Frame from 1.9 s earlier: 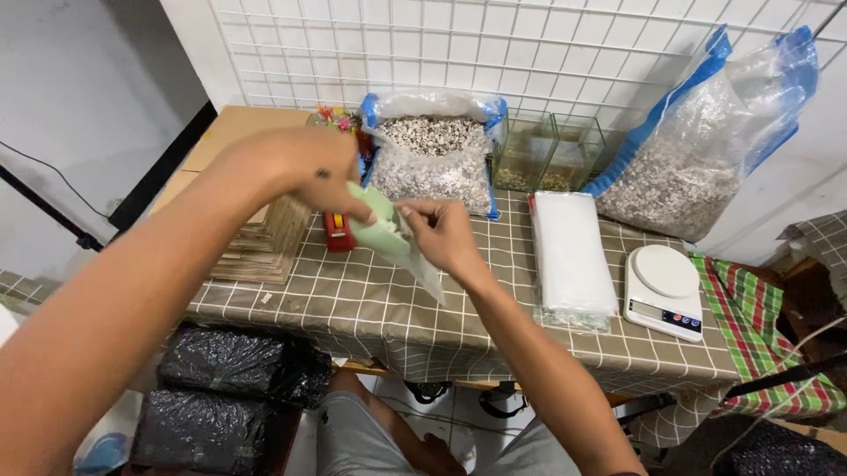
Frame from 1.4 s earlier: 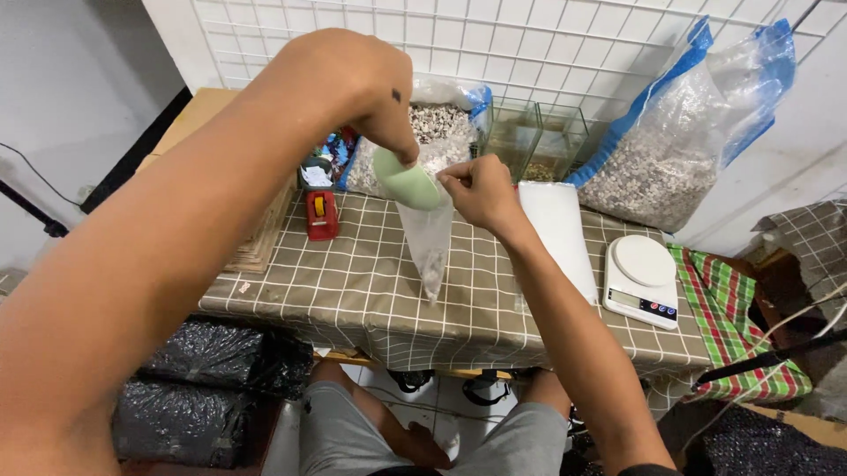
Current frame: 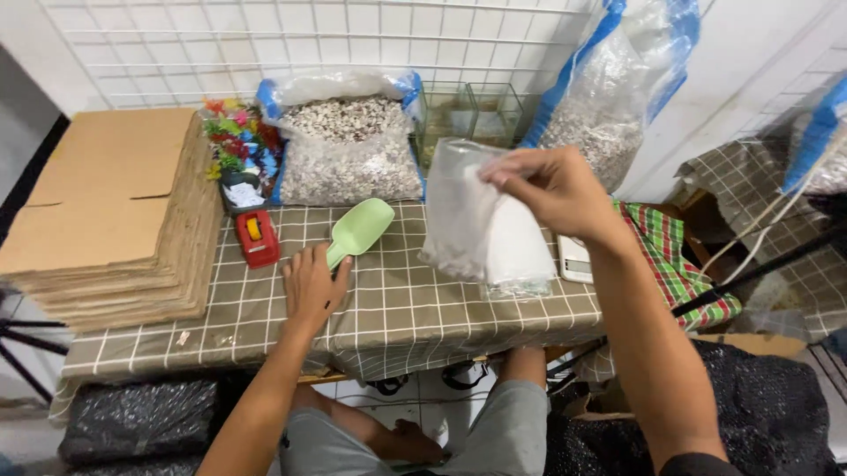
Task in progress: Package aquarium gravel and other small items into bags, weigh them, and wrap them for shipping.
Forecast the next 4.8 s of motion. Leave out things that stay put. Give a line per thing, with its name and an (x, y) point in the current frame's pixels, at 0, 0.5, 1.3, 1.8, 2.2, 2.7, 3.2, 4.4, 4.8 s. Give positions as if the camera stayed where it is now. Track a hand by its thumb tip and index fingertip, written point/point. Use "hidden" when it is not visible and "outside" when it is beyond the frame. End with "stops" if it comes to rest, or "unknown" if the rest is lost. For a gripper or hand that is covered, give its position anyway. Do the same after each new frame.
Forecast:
small clear plastic bag of gravel: (459, 212) (608, 160) (747, 198) (798, 260) (796, 243) (776, 225) (719, 189) (631, 185) (628, 186)
left hand: (349, 261)/(328, 249) (345, 262)/(325, 243) (569, 282)/(579, 271) (600, 276)/(600, 271) (597, 283)/(595, 279) (578, 248)/(583, 233) (448, 256)/(450, 250) stops
right hand: (493, 182)/(482, 178) (676, 118)/(658, 115) (825, 167)/(810, 158) outside outside (844, 200)/(828, 195) (802, 146)/(788, 142) (690, 157)/(710, 149) (695, 151)/(721, 144)

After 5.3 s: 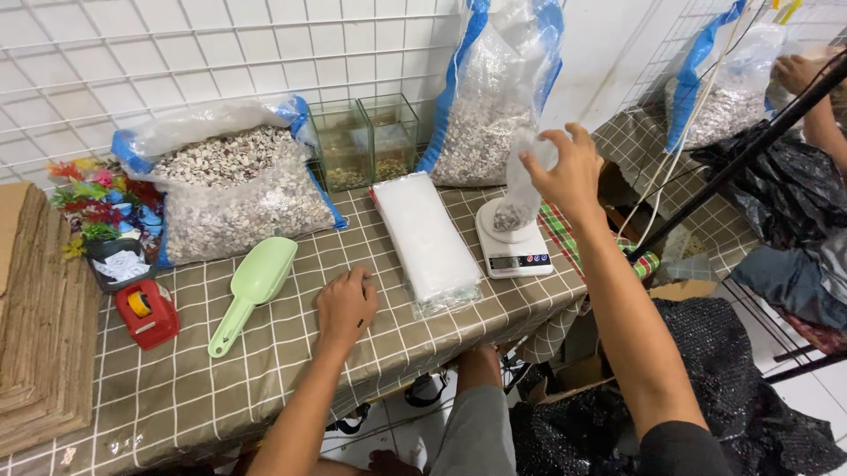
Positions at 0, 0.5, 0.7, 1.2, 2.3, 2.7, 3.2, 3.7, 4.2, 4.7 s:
small clear plastic bag of gravel: (524, 182) (510, 171) (450, 231) (331, 250) (221, 152) (212, 154) (206, 159) (326, 222) (388, 251) (398, 284)
left hand: (365, 286)/(368, 280) (405, 285)/(367, 234) (409, 307)/(388, 229) (360, 335)/(365, 307) (213, 140)/(237, 150) (209, 143)/(232, 153) (203, 152)/(229, 162) (338, 309)/(350, 256) (390, 291)/(358, 215) (392, 245)/(374, 257)
right hand: (524, 158)/(542, 141) (512, 136)/(525, 138) (451, 166)/(450, 161) (277, 167)/(285, 139) (380, 232)/(380, 200) (380, 236)/(380, 205) (375, 244)/(375, 213) (356, 202)/(342, 224) (374, 215)/(376, 249) (477, 197)/(411, 224)

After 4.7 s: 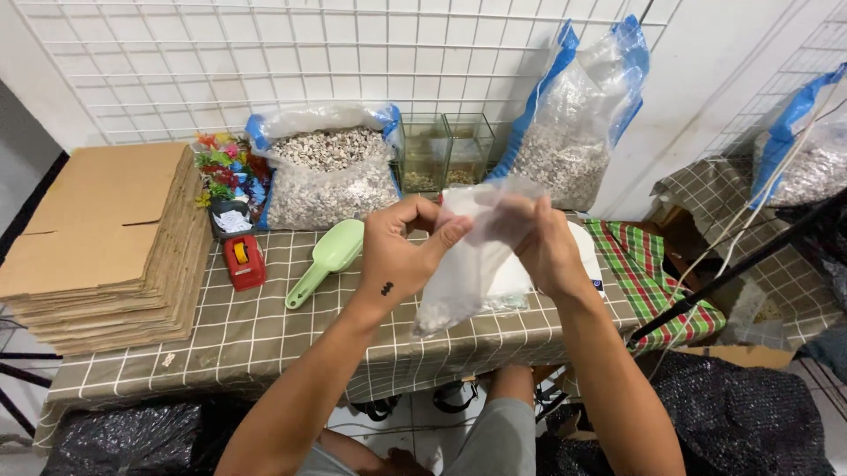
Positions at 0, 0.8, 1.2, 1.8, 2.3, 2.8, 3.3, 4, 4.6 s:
light green plastic scoop: (331, 255) (331, 255) (331, 255) (331, 255) (331, 255) (331, 255) (331, 255) (338, 253) (297, 175)
small clear plastic bag of gravel: (466, 258) (577, 197) (613, 193) (593, 198) stops
left hand: (470, 220)/(452, 228) (412, 261)/(409, 250) (409, 283)/(404, 264) (408, 283)/(405, 267) (407, 282)/(405, 268) (407, 281)/(404, 267) (407, 282)/(403, 268) (332, 283)/(317, 263) (295, 198)/(280, 181)
right hand: (548, 194)/(487, 209) (623, 150)/(616, 149) (655, 151)/(648, 152) (628, 170)/(622, 169) (616, 183)/(637, 174) (614, 184)/(638, 183) (609, 181)/(633, 152) (624, 177)/(627, 174) (620, 173)/(607, 197)

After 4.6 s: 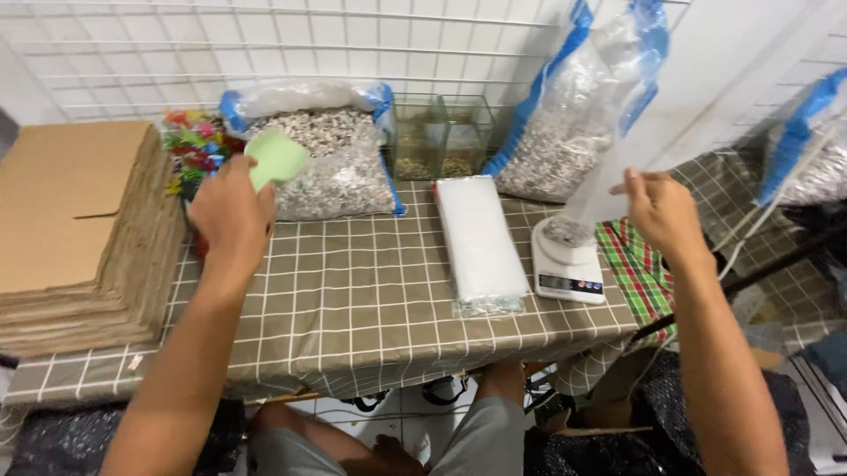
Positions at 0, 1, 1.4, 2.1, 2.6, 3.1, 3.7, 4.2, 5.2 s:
light green plastic scoop: (271, 161) (295, 137) (410, 114) (632, 145) (641, 96) (352, 172) (281, 150) (303, 140) (540, 115)
left hand: (269, 187)/(252, 168) (290, 163)/(272, 139) (391, 142)/(383, 106) (594, 132)/(615, 133) (606, 94)/(625, 93) (344, 203)/(326, 196) (267, 165)/(267, 161) (305, 162)/(285, 138) (516, 138)/(515, 102)
right hand: (627, 170)/(610, 194) (639, 193)/(635, 173) (639, 187)/(631, 167) (646, 176)/(635, 155) (651, 163)/(638, 150) (666, 155)/(696, 146) (641, 164)/(649, 170) (645, 167)/(661, 163) (640, 171)/(647, 164)

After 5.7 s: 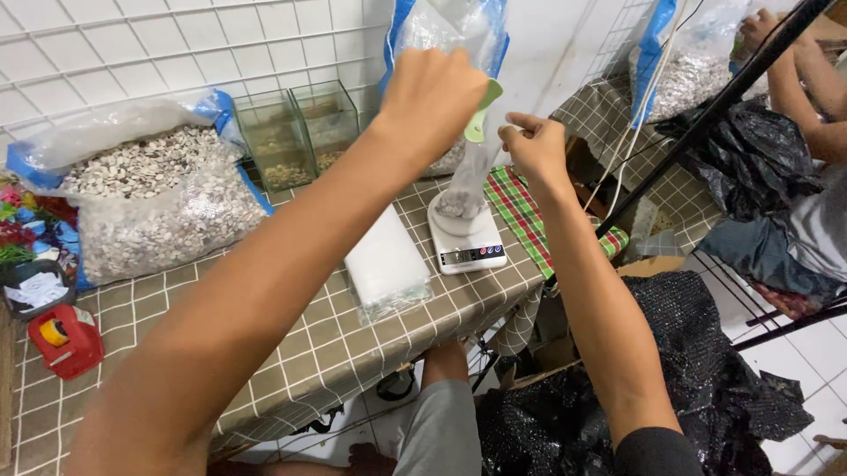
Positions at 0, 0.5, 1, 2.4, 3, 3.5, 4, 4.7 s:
light green plastic scoop: (482, 108) (405, 60) (199, 226) (109, 263) (122, 263) (78, 252) (21, 47) (126, 138)
left hand: (442, 98)/(455, 106) (400, 95)/(380, 40) (201, 272)/(183, 278) (132, 306)/(129, 312) (154, 313)/(121, 309) (94, 279)/(52, 270) outside (134, 125)/(100, 117)
right hand: (503, 128)/(507, 115) (523, 109)/(522, 107) (376, 209)/(369, 203) (243, 226)/(247, 220) (178, 275)/(186, 269) (236, 304)/(228, 298) (228, 301)/(220, 299) (233, 296)/(221, 296)

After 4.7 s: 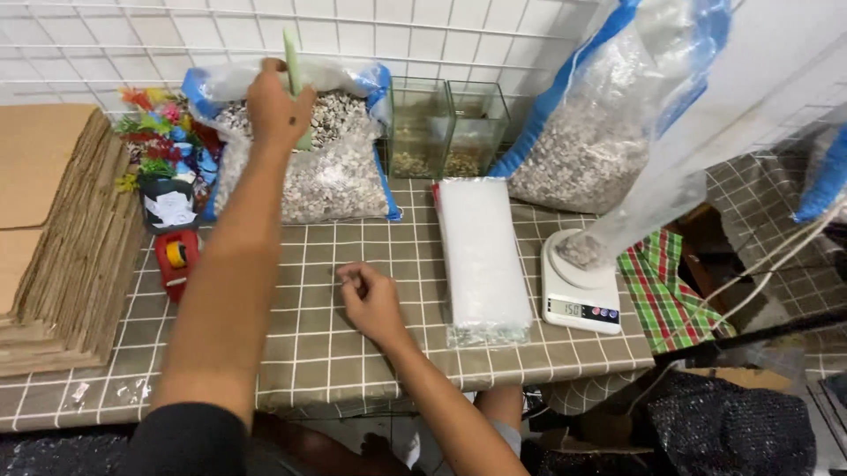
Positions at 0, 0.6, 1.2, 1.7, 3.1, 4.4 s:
light green plastic scoop: (298, 99) (299, 118) stops
small clear plastic bag of gravel: (627, 218) (627, 218) (637, 223) (577, 250) (359, 328) (348, 321)
left hand: (311, 90)/(286, 76) (303, 291)/(298, 289) (309, 291)/(308, 291) (302, 281)/(311, 264) (332, 307)/(335, 263) (311, 273)/(317, 245)
right hand: (349, 283)/(338, 279) (349, 283)/(345, 277) (686, 177)/(702, 193) (627, 187)/(583, 149) (384, 292)/(374, 262) (387, 258)/(374, 246)

